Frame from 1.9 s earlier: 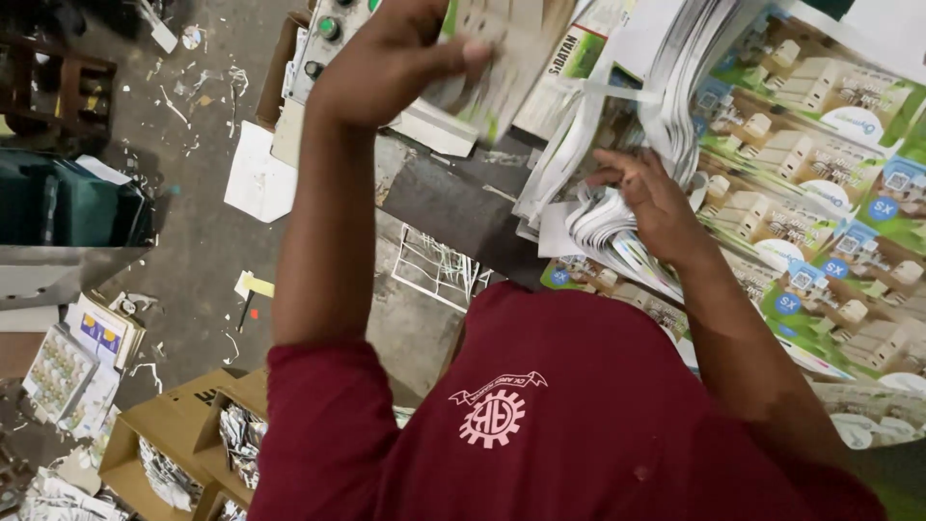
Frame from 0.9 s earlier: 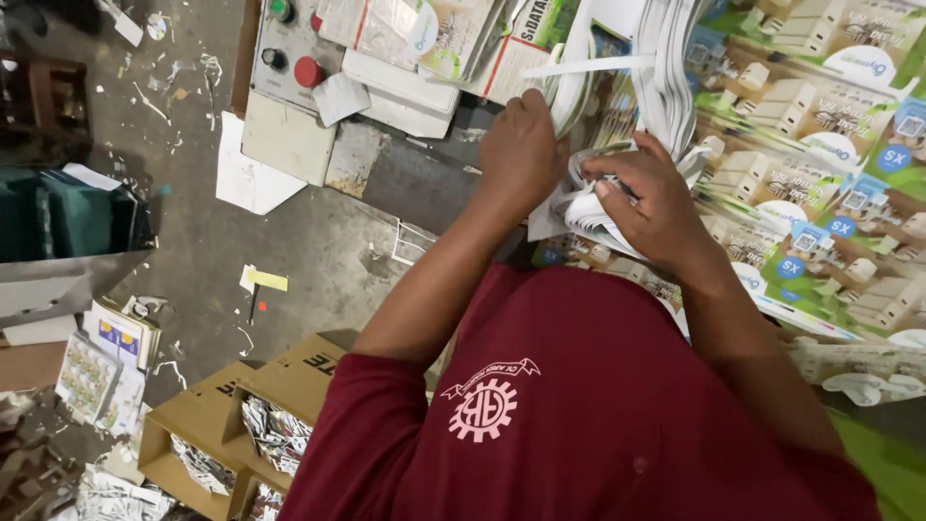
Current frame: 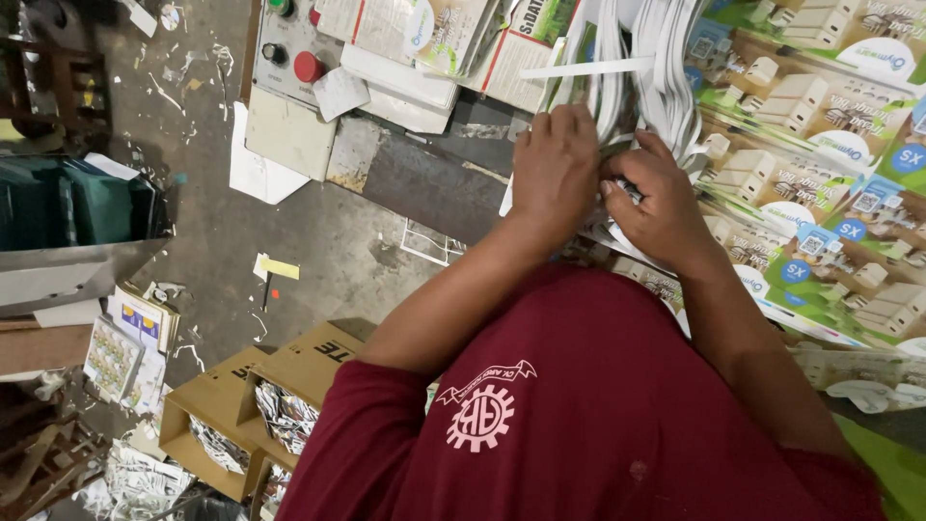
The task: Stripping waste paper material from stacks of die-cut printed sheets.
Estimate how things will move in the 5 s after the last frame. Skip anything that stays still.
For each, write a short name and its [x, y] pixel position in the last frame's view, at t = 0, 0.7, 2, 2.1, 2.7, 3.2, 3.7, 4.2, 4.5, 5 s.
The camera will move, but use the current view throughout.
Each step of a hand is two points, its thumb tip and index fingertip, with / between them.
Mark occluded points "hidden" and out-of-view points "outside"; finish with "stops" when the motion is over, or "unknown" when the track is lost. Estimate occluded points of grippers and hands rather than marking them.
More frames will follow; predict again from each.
stack of die-cut printed sheets: [789, 145] [817, 151] [808, 151] [812, 139] [812, 139] [827, 156] [818, 151] [826, 158] [821, 158] [817, 160]
bundle of green printed labels: [586, 94] [583, 124] [597, 113] [599, 118] [611, 138] [478, 29] [477, 7] [452, 31] stops
left hand: [586, 154]/[575, 114] [559, 128]/[567, 99] [557, 136]/[533, 89] [549, 134]/[532, 84] [607, 160]/[588, 166] [449, 8]/outside outside [584, 139]/[574, 135] [566, 135]/[561, 124] [554, 143]/[535, 125]
right hand: [610, 189]/[608, 184] [633, 186]/[608, 180] [581, 153]/[601, 159] [604, 152]/[608, 143] [628, 164]/[628, 152] [624, 164]/[601, 156] [618, 177]/[600, 164] [620, 169]/[609, 155] [634, 157]/[649, 127] [611, 163]/[612, 137]

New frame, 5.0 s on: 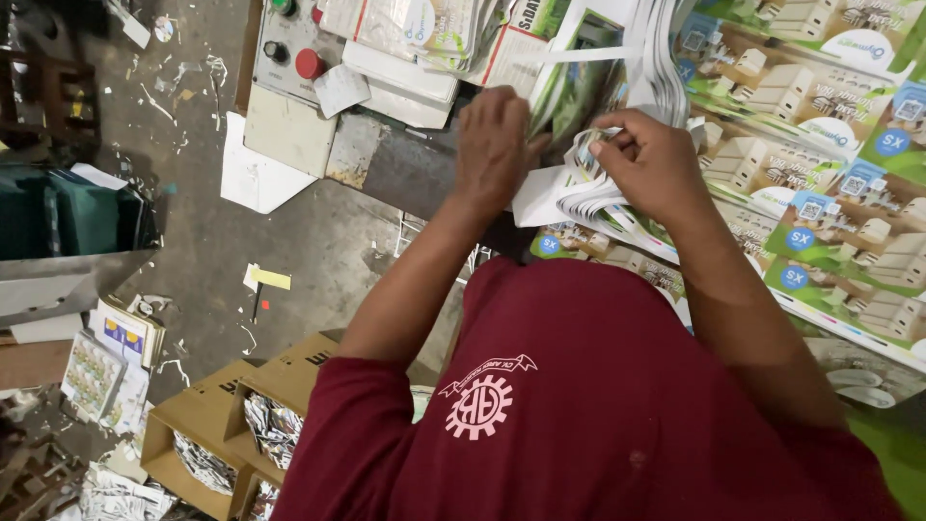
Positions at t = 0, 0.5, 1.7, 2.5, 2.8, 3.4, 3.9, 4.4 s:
stack of die-cut printed sheets: [789, 133] [785, 131] [802, 154] outside stops
bundle of green printed labels: [564, 87] [571, 86] [467, 5] outside stops
bundle of green printed labels: [854, 369] [854, 369] [854, 369] [854, 369] [854, 369] [844, 330] [777, 327] [828, 359]
left hand: [543, 137]/[523, 118] [568, 145]/[546, 143] outside [624, 190]/[649, 143] [648, 294]/[662, 268] [696, 300]/[760, 291] [701, 308]/[750, 307] [713, 329]/[768, 301]
right hand: [597, 151]/[597, 127] [607, 149]/[601, 126] [602, 158]/[599, 141] outside [798, 390]/[793, 398] [768, 332]/[776, 334] [810, 345]/[868, 344] [883, 402]/[897, 375]

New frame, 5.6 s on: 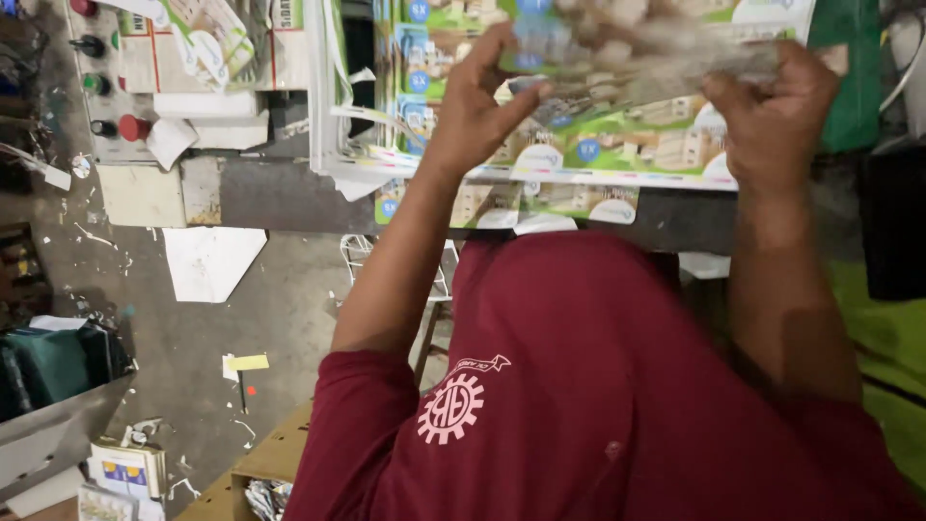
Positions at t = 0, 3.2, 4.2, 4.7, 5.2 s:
green printed die-cut label: [470, 205] hidden [402, 98] [520, 94] [554, 15]
left hand: [550, 101]/[537, 42] [303, 34]/[311, 45] [389, 123]/[383, 109] [500, 102]/[481, 78] [534, 80]/[498, 25]
right hand: [709, 87]/[740, 51] [724, 87]/[737, 72] [584, 151]/[578, 109] [634, 129]/[623, 102] [577, 93]/[583, 77]

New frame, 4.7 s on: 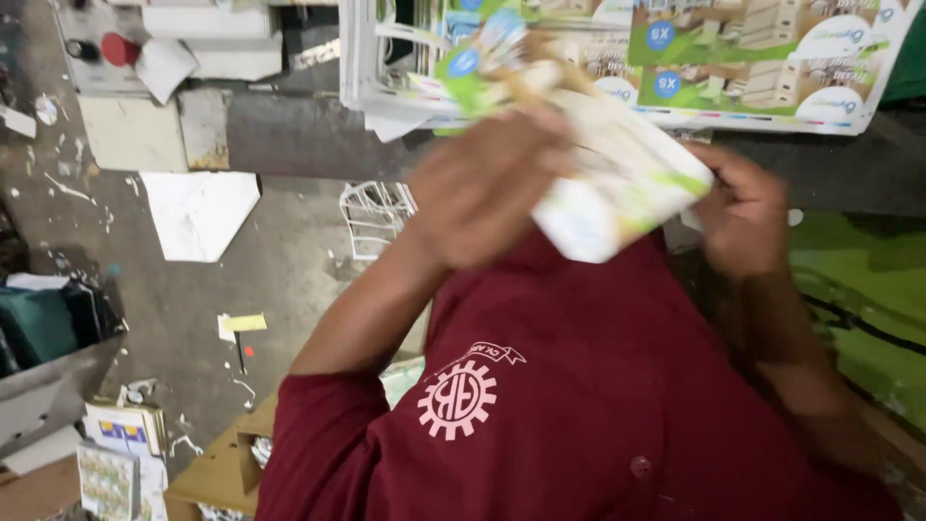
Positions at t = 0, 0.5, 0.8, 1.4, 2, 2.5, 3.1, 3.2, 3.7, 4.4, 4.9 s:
stack of die-cut printed sheets: [637, 51] [637, 51] [637, 51] [637, 51] [659, 18] outside outside outside outside outside outside
green printed die-cut label: [579, 137] [640, 59] outside outside stops
bundle of green printed labels: hidden hidden hidden [765, 148] [765, 148] [765, 148] [785, 132] [792, 127] [819, 111] [825, 105] [818, 99]
left hand: [572, 171]/[563, 155] [616, 151]/[582, 76] outside outside [807, 121]/[858, 65] [865, 94]/[893, 54] [884, 160]/outside [888, 156]/outside [920, 125]/outside outside [915, 101]/outside
right hand: [696, 185]/[689, 152] [651, 155]/[660, 135] [664, 145]/[687, 70] [890, 205]/[914, 187] [882, 165]/[897, 155] [910, 162]/[924, 145] [917, 157]/outside outside outside outside [921, 128]/[925, 98]

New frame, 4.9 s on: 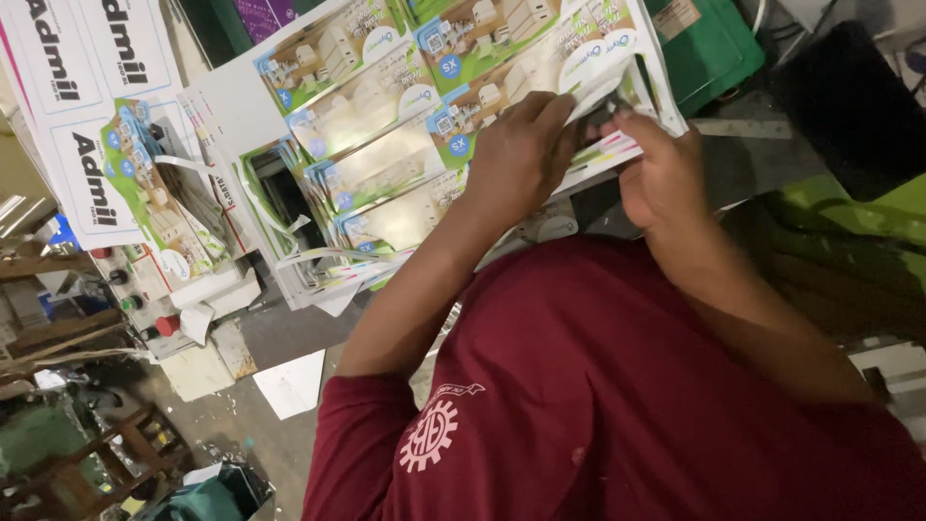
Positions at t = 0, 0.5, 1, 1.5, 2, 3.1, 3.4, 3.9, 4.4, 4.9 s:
bundle of green printed labels: [586, 113] [541, 136] [576, 153] [590, 176] [620, 158] [625, 141] [599, 140] [687, 63] [692, 30] [637, 76]
left hand: [570, 133]/[570, 102] [547, 173]/[528, 129] [496, 192]/[481, 145] [483, 194]/[470, 146] [482, 194]/[463, 145] [481, 188]/[462, 139] [481, 185]/[461, 139] [476, 178]/[453, 132] [550, 204]/[490, 117] [542, 168]/[517, 179]
right hand: [621, 124]/[619, 97] [702, 128]/[688, 86] [612, 136]/[591, 119] [620, 213]/[613, 191] [640, 203]/[646, 178] [721, 214]/[662, 131] [594, 213]/[574, 151] [634, 100]/[637, 89] [652, 55]/[692, 60] [598, 121]/[612, 122]

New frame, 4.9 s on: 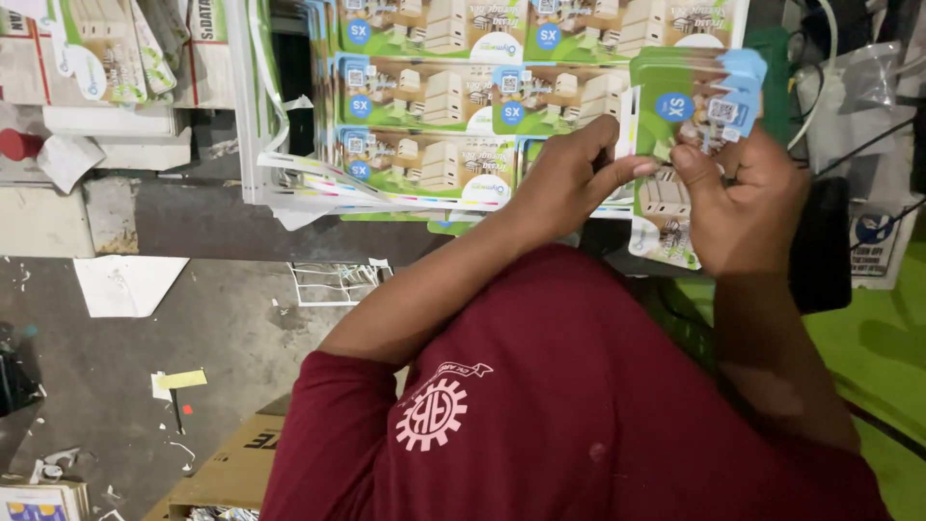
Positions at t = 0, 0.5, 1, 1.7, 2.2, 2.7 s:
bundle of green printed labels: [687, 145] [727, 166] [737, 166] [592, 82] [631, 81] [616, 64]
left hand: [646, 165]/[606, 165] [619, 174]/[625, 181] [697, 156]/[688, 93] [559, 92]/[550, 37] [568, 97]/[550, 22] [547, 92]/[550, 44]
right hand: [685, 156]/[699, 162] [737, 164]/[744, 154] [745, 171]/[776, 199] [614, 102]/[607, 40] [683, 107]/[707, 60] [682, 82]/[682, 64]

